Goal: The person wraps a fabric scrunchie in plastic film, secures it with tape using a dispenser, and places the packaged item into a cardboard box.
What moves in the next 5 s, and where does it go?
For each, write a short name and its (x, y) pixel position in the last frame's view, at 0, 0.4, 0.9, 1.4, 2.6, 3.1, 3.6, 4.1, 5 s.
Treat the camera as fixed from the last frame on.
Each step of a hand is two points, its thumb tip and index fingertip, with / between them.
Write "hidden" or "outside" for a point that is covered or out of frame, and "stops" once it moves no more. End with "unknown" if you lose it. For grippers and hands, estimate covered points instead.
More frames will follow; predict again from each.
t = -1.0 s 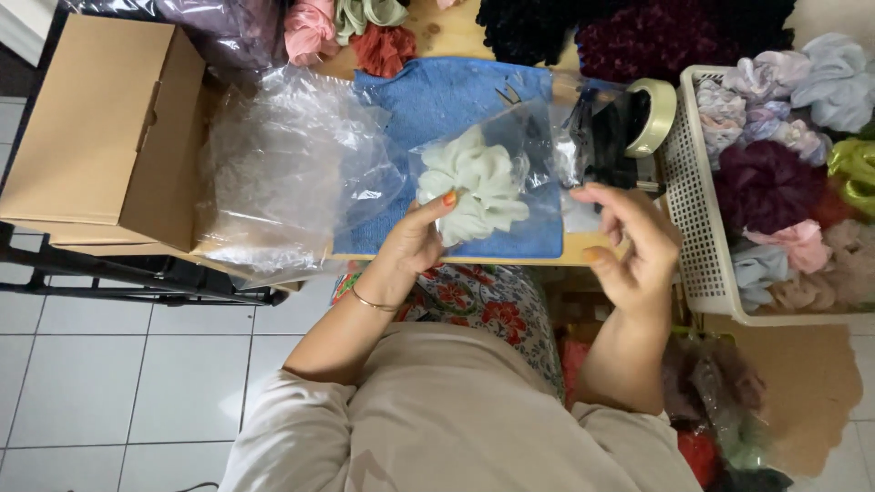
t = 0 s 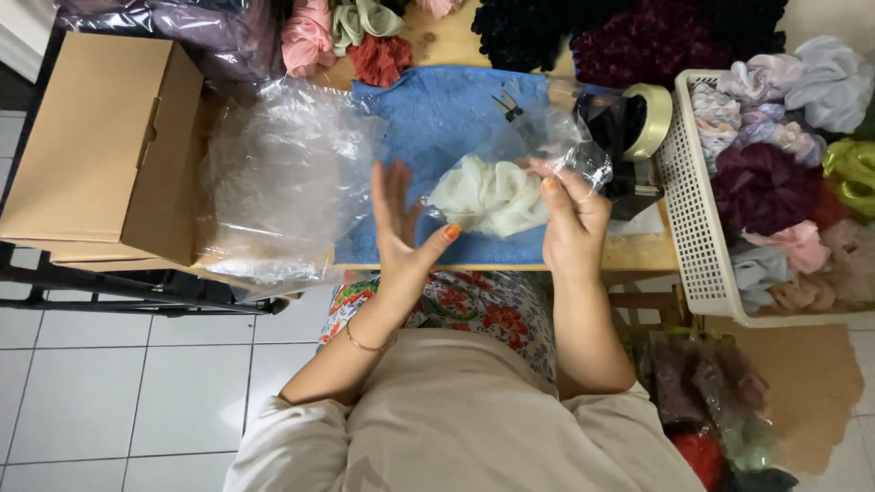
pale green scrunchie in clear plastic bag: (492, 194) (484, 219) (492, 215) (490, 215) (478, 214) stops
left hand: (463, 225)/(383, 162) (498, 216)/(486, 188) (490, 205)/(475, 199) (489, 202)/(471, 198) (464, 183)/(466, 169) (451, 200)/(446, 214) (469, 219)/(466, 156) (468, 230)/(459, 161) (462, 226)/(455, 180)
right hand: (543, 179)/(534, 159) (507, 206)/(499, 198) (567, 181)/(528, 169) (543, 174)/(538, 149) (513, 197)/(508, 188) (515, 195)/(496, 198) (522, 196)/(495, 216) (493, 226)/(524, 166) (661, 168)/(646, 176)

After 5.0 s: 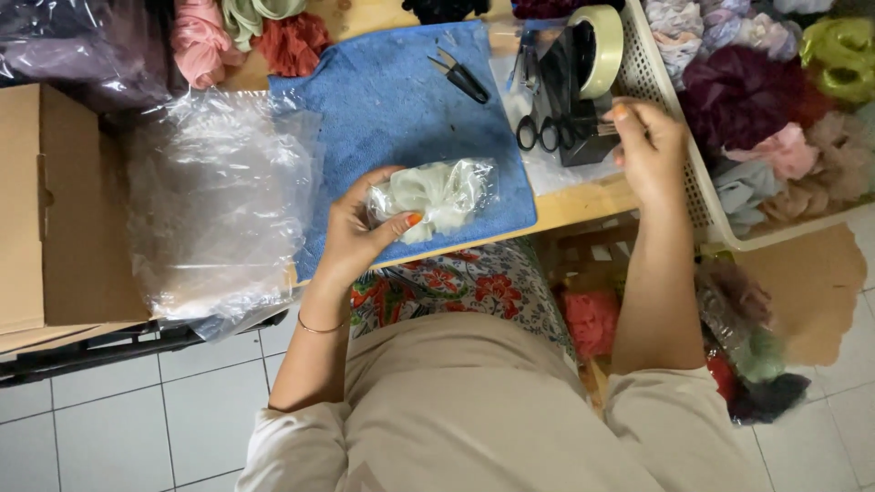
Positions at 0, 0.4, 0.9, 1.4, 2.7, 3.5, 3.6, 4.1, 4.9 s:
pale green scrunchie in clear plastic bag: (433, 197) (434, 194) (434, 197) (432, 196) (433, 198) (421, 178) (422, 180) (430, 186) (450, 225)
left hand: (418, 216)/(399, 168) (419, 218)/(403, 173) (420, 218)/(404, 174) (419, 218)/(404, 175) (419, 223)/(402, 176) (415, 207)/(382, 170) (419, 210)/(384, 172) (429, 219)/(396, 179) (425, 227)/(419, 192)
right hand: (620, 102)/(606, 113) (628, 111)/(615, 118) (621, 136)/(616, 146) (606, 151)/(610, 152) (615, 150)/(618, 154) (482, 238)/(502, 160) (470, 232)/(486, 157) (451, 206)/(486, 139) (490, 194)/(490, 171)

